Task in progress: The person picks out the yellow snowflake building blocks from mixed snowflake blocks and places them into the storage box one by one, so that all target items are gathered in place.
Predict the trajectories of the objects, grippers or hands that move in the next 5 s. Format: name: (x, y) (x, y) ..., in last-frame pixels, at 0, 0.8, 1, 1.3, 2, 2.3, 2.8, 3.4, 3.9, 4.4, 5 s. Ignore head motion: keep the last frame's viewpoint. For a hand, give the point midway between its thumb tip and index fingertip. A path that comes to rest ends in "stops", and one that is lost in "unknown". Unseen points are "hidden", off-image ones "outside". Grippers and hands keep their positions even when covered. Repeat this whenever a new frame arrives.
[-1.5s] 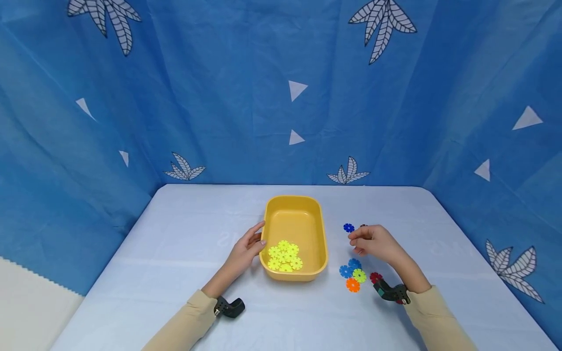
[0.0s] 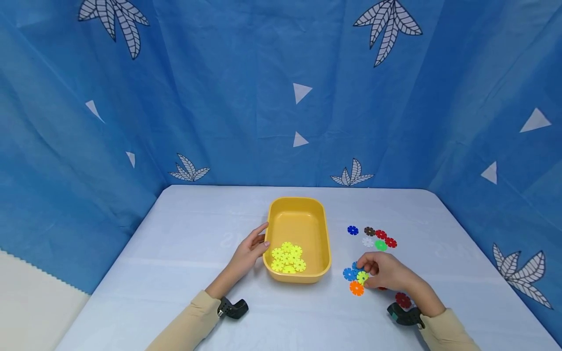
yellow snowflake block: (363, 278) (362, 270) (363, 266) (364, 262) (369, 257) (368, 257) (365, 257) (356, 245) (332, 233) (308, 236) (299, 239)
right hand: (361, 282) (360, 276) (360, 272) (360, 265) (366, 257) (365, 256) (364, 256) (357, 241) (334, 228) (310, 234) (298, 236)

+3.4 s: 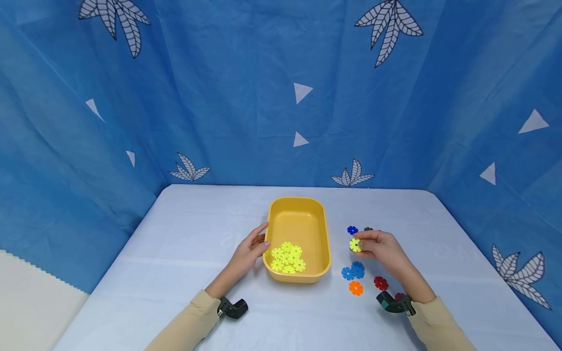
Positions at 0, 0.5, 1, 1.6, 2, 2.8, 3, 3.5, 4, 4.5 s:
yellow snowflake block: (356, 245) (332, 233) (308, 236) (299, 239) (295, 239) (289, 248) stops
right hand: (357, 241) (334, 229) (310, 234) (298, 236) (295, 238) (290, 246) (290, 246) (289, 246) stops

